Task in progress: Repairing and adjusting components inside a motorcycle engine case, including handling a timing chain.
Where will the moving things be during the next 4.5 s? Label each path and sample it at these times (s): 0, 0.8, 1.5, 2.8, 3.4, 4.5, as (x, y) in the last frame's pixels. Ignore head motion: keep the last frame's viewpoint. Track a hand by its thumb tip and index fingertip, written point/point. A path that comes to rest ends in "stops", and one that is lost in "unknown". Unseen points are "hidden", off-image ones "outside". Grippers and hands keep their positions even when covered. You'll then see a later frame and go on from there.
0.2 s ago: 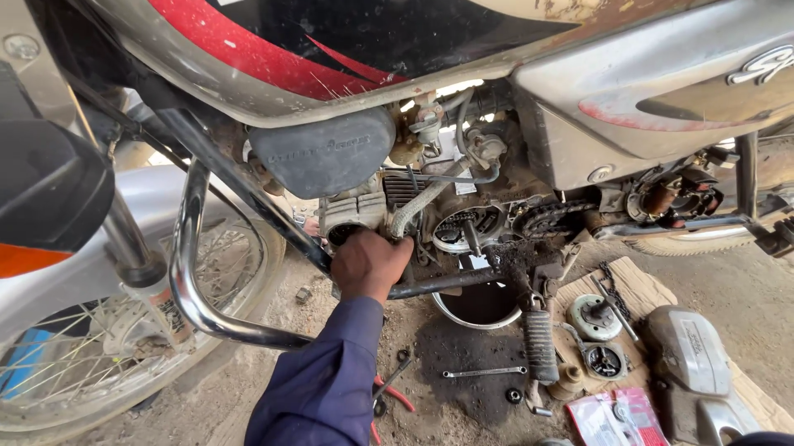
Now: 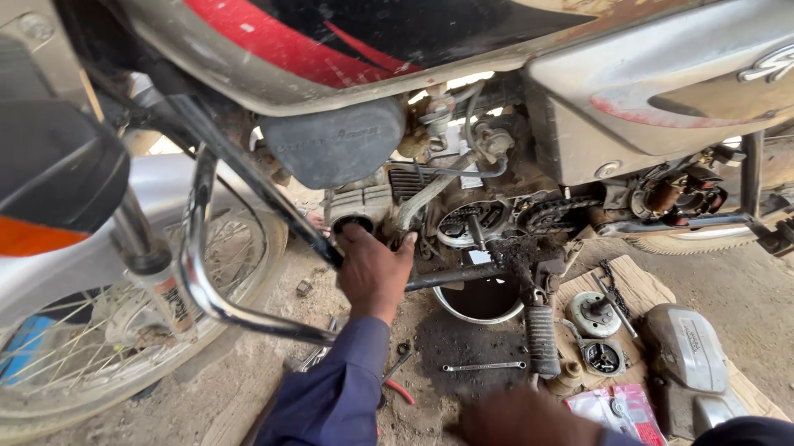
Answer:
left hand: (411, 240)/(362, 236) (405, 242)/(361, 233) (405, 241)/(360, 231) (410, 240)/(365, 229) (411, 240)/(370, 231) (384, 330)/(379, 302)

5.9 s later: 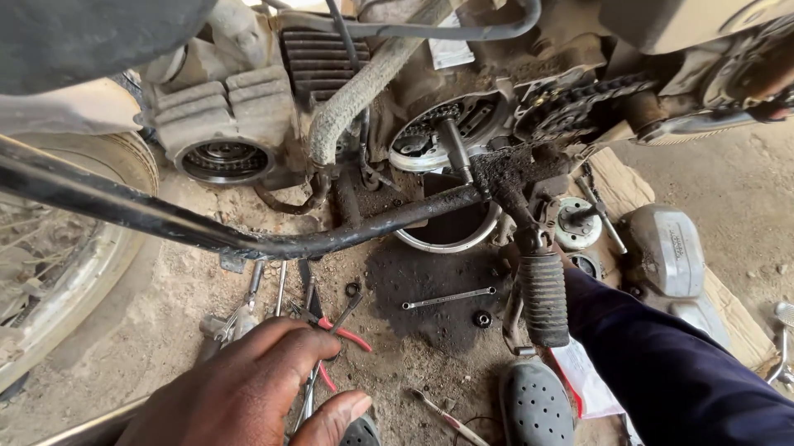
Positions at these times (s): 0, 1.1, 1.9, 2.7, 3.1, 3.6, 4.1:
dirty tan plastic oil bottle: hidden hidden (348, 441) outside outside outside outside
left hand: (347, 405)/(339, 355) outside outside/(377, 440) outside (436, 441)/outside (437, 433)/outside (441, 433)/outside
right hand: (511, 250)/(512, 257) (543, 311)/(548, 274) (406, 349)/(428, 366) (422, 303)/(403, 300) (435, 291)/(416, 292) (432, 309)/(422, 303) (422, 300)/(414, 288)

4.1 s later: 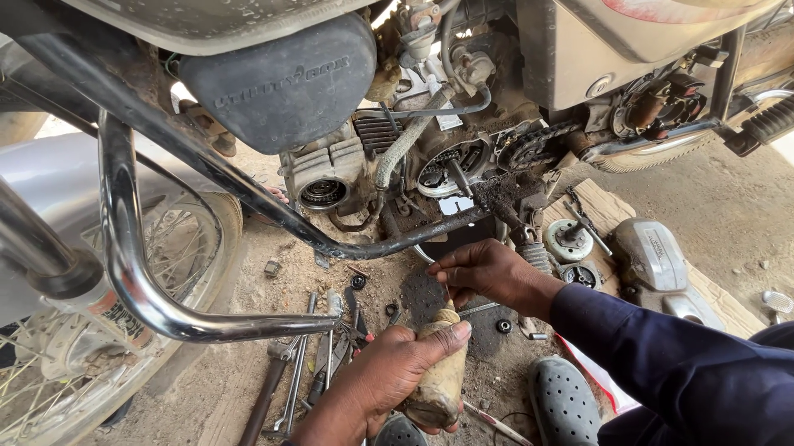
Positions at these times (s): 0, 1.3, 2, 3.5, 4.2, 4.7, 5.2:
dirty tan plastic oil bottle: (437, 373) (430, 366) (433, 371) (415, 329) (415, 325) stops
left hand: (460, 322)/(451, 368) (446, 316)/(446, 365) (455, 322)/(449, 366) (434, 354)/(396, 302) (425, 352)/(397, 300) (423, 348)/(394, 303) (420, 345)/(396, 307)
right hand: (440, 274)/(434, 274) (448, 275)/(424, 269) (446, 274)/(434, 278) (459, 237)/(454, 241) (501, 194)/(498, 185) (530, 212)/(527, 210) (525, 218)/(525, 216)

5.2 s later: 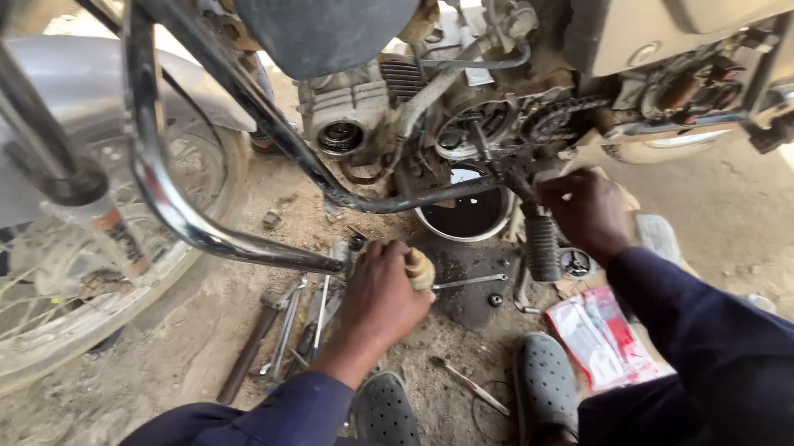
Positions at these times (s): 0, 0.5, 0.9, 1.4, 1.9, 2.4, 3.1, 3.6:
dirty tan plastic oil bottle: (418, 271) (409, 269) (392, 282) (409, 307) (419, 321) (420, 328) (444, 380) (446, 374)
left hand: (423, 292)/(403, 254) (420, 293)/(393, 247) (392, 303)/(376, 254) (414, 321)/(403, 294) (419, 336)/(416, 301) (421, 338)/(415, 307) (434, 387)/(437, 363) (438, 387)/(443, 363)
right hand: (544, 182)/(544, 180) (519, 182)/(516, 184) (594, 398)/(587, 413) (540, 227)/(543, 220) (594, 286)/(586, 299) (559, 258)/(559, 257) (562, 263)/(565, 257) (601, 380)/(582, 386)

